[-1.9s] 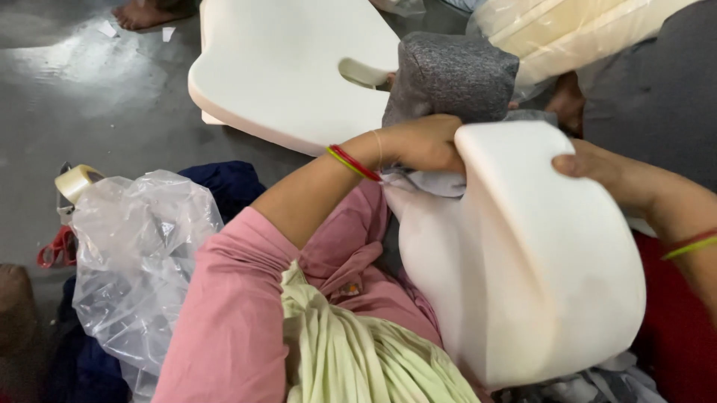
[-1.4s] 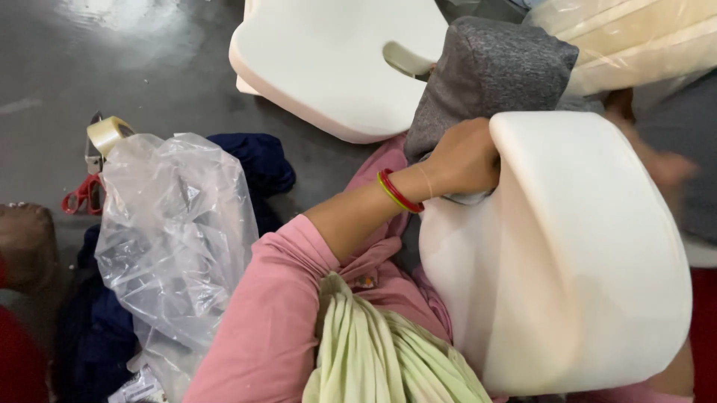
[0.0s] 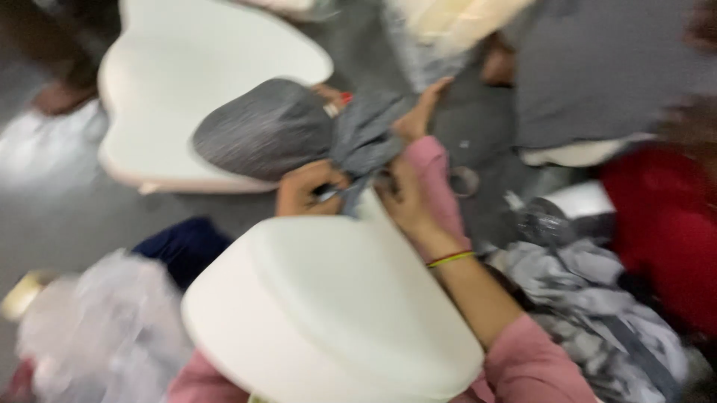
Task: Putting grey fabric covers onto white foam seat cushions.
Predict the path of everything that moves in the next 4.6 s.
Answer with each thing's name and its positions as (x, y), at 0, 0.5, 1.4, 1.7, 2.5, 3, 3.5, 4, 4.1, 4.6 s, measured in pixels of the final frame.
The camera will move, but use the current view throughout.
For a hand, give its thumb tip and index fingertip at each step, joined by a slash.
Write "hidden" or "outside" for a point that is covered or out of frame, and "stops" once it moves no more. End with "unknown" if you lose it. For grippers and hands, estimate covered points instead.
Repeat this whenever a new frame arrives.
white foam seat cushion: (336, 302) (363, 266) stops
grey fabric cushion cover: (308, 134) (332, 139) (342, 142) stops
left hand: (335, 197)/(340, 189) (350, 187)/(353, 179) stops
right hand: (382, 183)/(386, 168) (388, 201)/(398, 197) (394, 202)/(409, 197) (394, 202)/(412, 197) (394, 202)/(411, 199) stops

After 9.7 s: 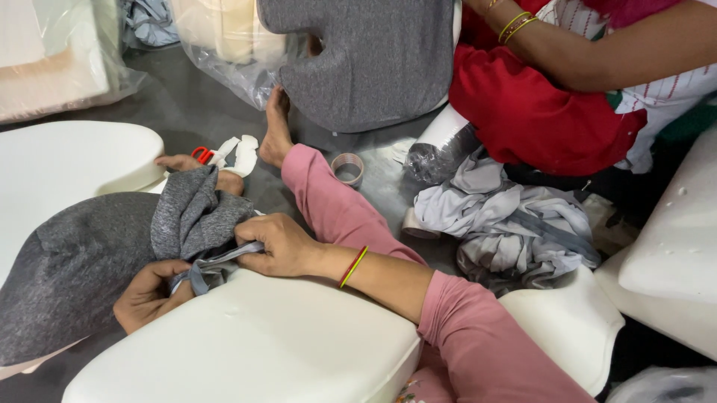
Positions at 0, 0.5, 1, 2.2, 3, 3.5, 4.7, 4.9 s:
grey fabric cushion cover: (143, 244) (143, 245) (138, 246) (144, 248) (144, 246) (139, 244) (138, 239) (125, 263)
left hand: (189, 271)/(185, 265) (188, 274)/(183, 266) (190, 275)/(188, 269) (191, 275)/(188, 270) (190, 274)/(186, 267) (189, 273)/(185, 267) (186, 268)/(182, 262) (181, 288)/(168, 283)
right hand: (242, 260)/(256, 249) (241, 259)/(254, 248) (243, 259)/(253, 250) (243, 262)/(255, 249) (243, 260)/(255, 249) (243, 259)/(255, 248) (241, 254)/(250, 242) (243, 251)/(238, 238)

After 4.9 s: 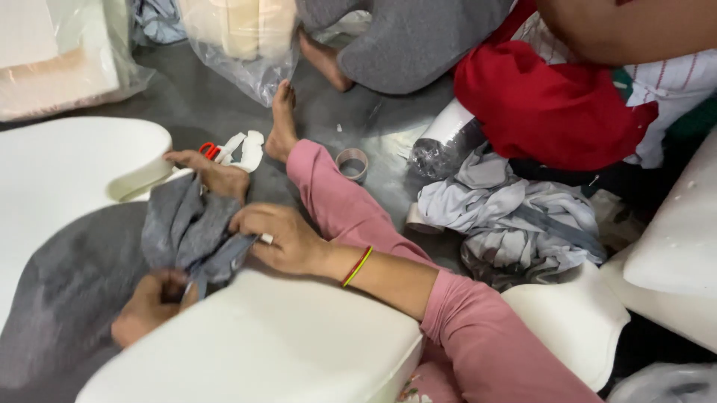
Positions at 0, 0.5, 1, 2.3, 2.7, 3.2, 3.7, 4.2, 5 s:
white foam seat cushion: (263, 339) (166, 294) (308, 295) (320, 312) (335, 307) (319, 292) (263, 309) (260, 347) (242, 363)
grey fabric cushion cover: (140, 257) (74, 128) (93, 167) (178, 197) (240, 177) (237, 169) (124, 194) (156, 233) (130, 238)
left hand: (194, 283)/(181, 278) (245, 336)/(230, 326) (244, 209)/(223, 207) (251, 310)/(239, 290) (266, 279)/(239, 283) (256, 284)/(234, 264) (224, 292)/(172, 291) (221, 362)/(182, 372) (143, 306)/(133, 303)
right hand: (251, 247)/(246, 234) (188, 168)/(188, 156) (202, 198)/(225, 206) (248, 296)/(267, 245) (286, 271)/(292, 235) (287, 275)/(277, 226) (199, 224)/(225, 210) (281, 324)/(271, 260) (222, 343)/(226, 280)

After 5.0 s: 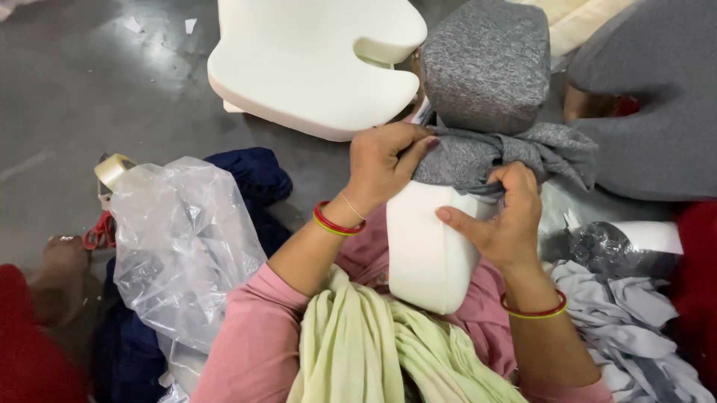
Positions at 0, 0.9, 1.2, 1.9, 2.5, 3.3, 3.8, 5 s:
white foam seat cushion: (435, 241) (455, 242) (464, 206) (427, 250) (436, 255) (449, 241) (442, 238) (438, 232)
grey fabric cushion cover: (493, 106) (509, 119) (506, 98) (457, 134) (465, 130) (481, 118) (483, 120) (470, 129)
left hand: (431, 147)/(429, 140) (437, 209)/(439, 148) (452, 177)/(438, 153) (411, 141)/(412, 129) (368, 131)/(382, 124) (361, 174)/(360, 167) (424, 231)/(426, 182) (427, 230)/(416, 168)
right hand: (442, 216)/(490, 187) (470, 250)/(513, 198) (481, 161)/(533, 148) (439, 217)/(474, 212) (446, 222)/(488, 210) (473, 206)/(510, 198) (458, 233)/(493, 198) (450, 258)/(489, 197)

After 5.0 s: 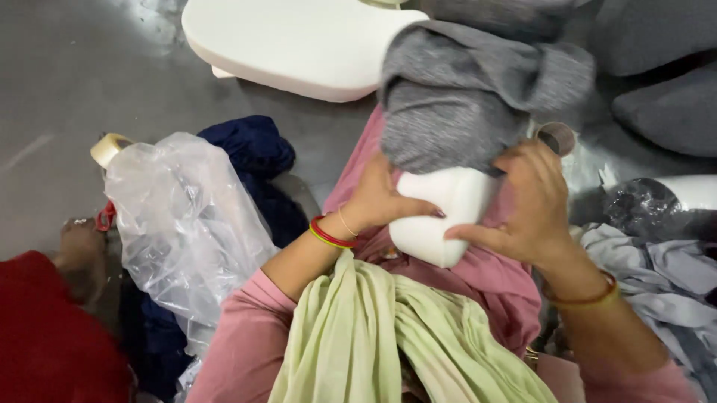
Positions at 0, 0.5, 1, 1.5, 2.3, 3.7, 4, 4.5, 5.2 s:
white foam seat cushion: (443, 207) (462, 186) (481, 212) (491, 205) (469, 250) (437, 203) (419, 177) (462, 151) (480, 184)
grey fabric cushion cover: (476, 87) (502, 71) (511, 62) (524, 48) (497, 64) (450, 48) (415, 28) outside outside
left hand: (431, 205)/(417, 136) (467, 156)/(446, 123) (495, 209)/(477, 170) (436, 118)/(425, 126) (429, 133)/(432, 123) (376, 91)/(375, 56) (364, 137)/(372, 104) (413, 81)/(425, 79) (441, 140)/(447, 75)
right hand: (455, 236)/(499, 167) (487, 139)/(527, 141) (542, 132)/(577, 138) (577, 146)/(579, 160) (561, 145)/(563, 152) (502, 125)/(513, 126) (437, 172)/(468, 90) (501, 105)/(547, 34) (560, 120)/(555, 57)

